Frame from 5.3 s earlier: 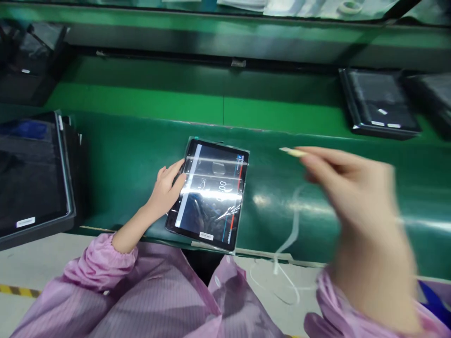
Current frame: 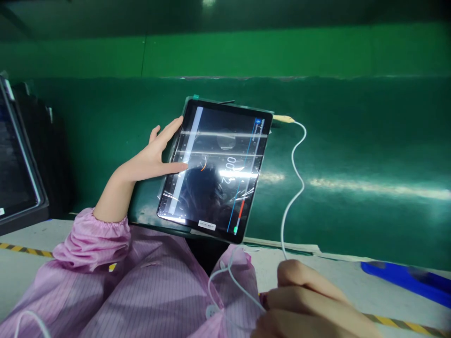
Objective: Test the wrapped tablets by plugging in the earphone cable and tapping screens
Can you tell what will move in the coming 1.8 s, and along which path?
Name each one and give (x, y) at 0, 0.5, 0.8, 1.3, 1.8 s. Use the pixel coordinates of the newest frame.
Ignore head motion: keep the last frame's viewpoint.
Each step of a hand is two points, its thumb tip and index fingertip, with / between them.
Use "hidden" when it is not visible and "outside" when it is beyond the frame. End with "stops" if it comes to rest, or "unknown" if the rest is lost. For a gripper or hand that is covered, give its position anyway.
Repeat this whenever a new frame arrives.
white earphone cable with yellow plug: hidden (263, 207) (269, 211) stops
film-wrapped black tablet: (216, 169) (211, 169) (208, 170) (204, 175) (209, 168)
left hand: (191, 167)/(187, 115) (191, 158)/(187, 117) (188, 150)/(188, 117) (178, 216)/(163, 162) (188, 230)/(165, 165)

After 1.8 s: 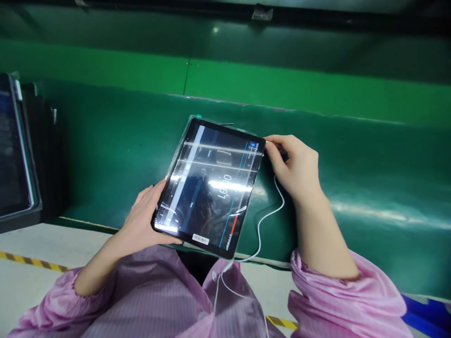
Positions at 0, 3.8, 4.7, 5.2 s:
white earphone cable with yellow plug: (259, 225) (180, 281) (232, 207) (230, 233)
film-wrapped black tablet: (209, 187) (376, 51) stops
film-wrapped black tablet: hidden (176, 192) (192, 195) (186, 190)
small black foam tray: hidden (172, 255) (185, 256) (179, 255)
left hand: (181, 242)/(164, 176) (114, 215)/(137, 194) (152, 182)/(153, 160) (166, 258)/(136, 210)
right hand: (266, 145)/(258, 142) (211, 229)/(214, 195) (222, 167)/(224, 150) unknown

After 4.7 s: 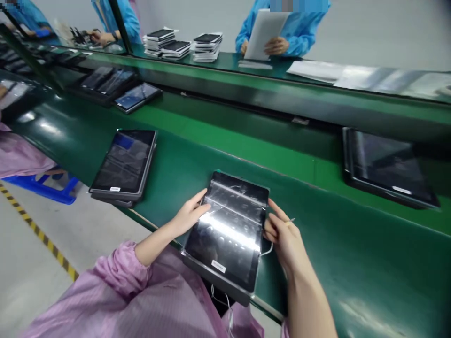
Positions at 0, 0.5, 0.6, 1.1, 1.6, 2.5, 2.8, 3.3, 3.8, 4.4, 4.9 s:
white earphone cable with yellow plug: (268, 252) (264, 274) (263, 280) (258, 310) (265, 307) (257, 277) (256, 268) (256, 275) (254, 295) (277, 295) (236, 309)
film-wrapped black tablet: (228, 229) (229, 221) (230, 220) (232, 217) (236, 218) stops
small black foam tray: (215, 280) (212, 275) (212, 273) (219, 273) (219, 269) stops
left hand: (209, 204)/(206, 189) (199, 273)/(194, 220) (200, 269)/(194, 220) (203, 243)/(203, 213) (233, 275)/(240, 259) (217, 228)/(227, 215) (207, 215)/(215, 202) (211, 221)/(219, 209) (208, 218)/(216, 204) (216, 212)/(218, 189) (213, 214)/(215, 188)

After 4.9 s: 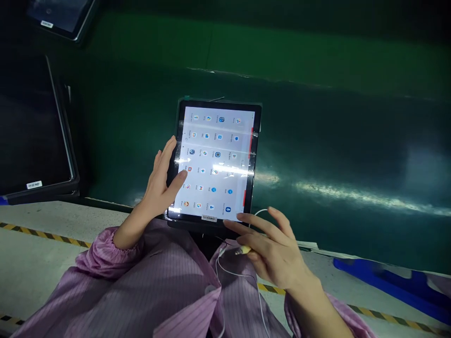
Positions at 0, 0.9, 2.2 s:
white earphone cable with yellow plug: (229, 258) (264, 225) (264, 198)
left hand: (185, 174)/(176, 138) (184, 149)/(180, 117) (186, 139)/(178, 97)
right hand: (244, 245)/(229, 241) (277, 141)/(272, 137) (290, 157)/(277, 158)

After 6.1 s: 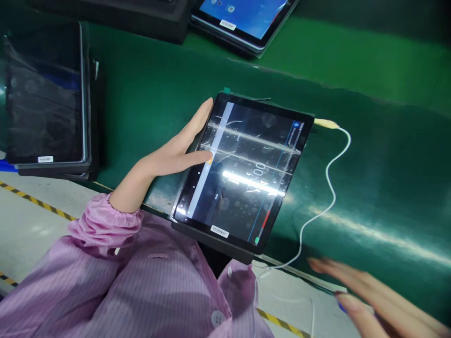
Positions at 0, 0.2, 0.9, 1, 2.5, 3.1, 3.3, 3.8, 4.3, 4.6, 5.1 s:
white earphone cable with yellow plug: (307, 223) (307, 223) (310, 230) (310, 237) (334, 224) (450, 252) outside (357, 219) (356, 203) (346, 202) (313, 147)
film-wrapped black tablet: (243, 173) (245, 173) (241, 175) (239, 180) (302, 210) outside outside outside stops
small black foam tray: (214, 244) (214, 244) (214, 244) (214, 244) (243, 253) outside outside outside stops
large black foam tray: (130, 17) (130, 17) (130, 17) (130, 17) (130, 17) (130, 17) (130, 17) (130, 17) (130, 17) (130, 17) outside
left hand: (215, 161)/(222, 98) (209, 176)/(208, 112) (195, 236)/(182, 194) (196, 238)/(181, 190) (231, 244)/(238, 170) outside outside (192, 147)/(186, 130) (108, 127)/(93, 109) (68, 108)/(60, 99) outside

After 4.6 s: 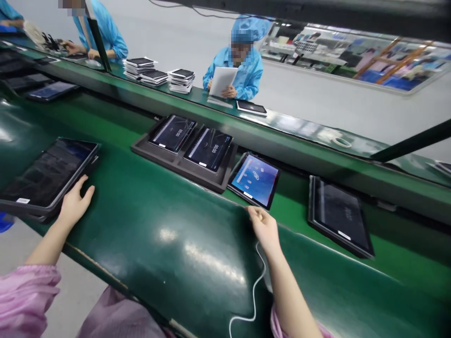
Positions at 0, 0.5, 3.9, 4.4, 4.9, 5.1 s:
white earphone cable with yellow plug: (255, 286) (237, 245) hidden hidden (186, 333) (215, 310)
wrapped tablet with blue screen: (254, 180) (254, 180) (3, 167) (41, 174) (39, 169) (39, 169)
large black foam tray: (186, 153) (195, 155) (174, 256) stops
wrapped tablet with timer screen: (173, 132) (179, 134) (156, 212) stops
wrapped tablet with timer screen: (209, 148) (217, 148) (216, 244) stops
left hand: (96, 186)/(92, 178) (148, 143)/(145, 140) outside (25, 157)/(24, 169) (158, 181)/(161, 172) (199, 196)/(204, 183)
right hand: (250, 205)/(247, 209) (230, 178)/(237, 181) unknown

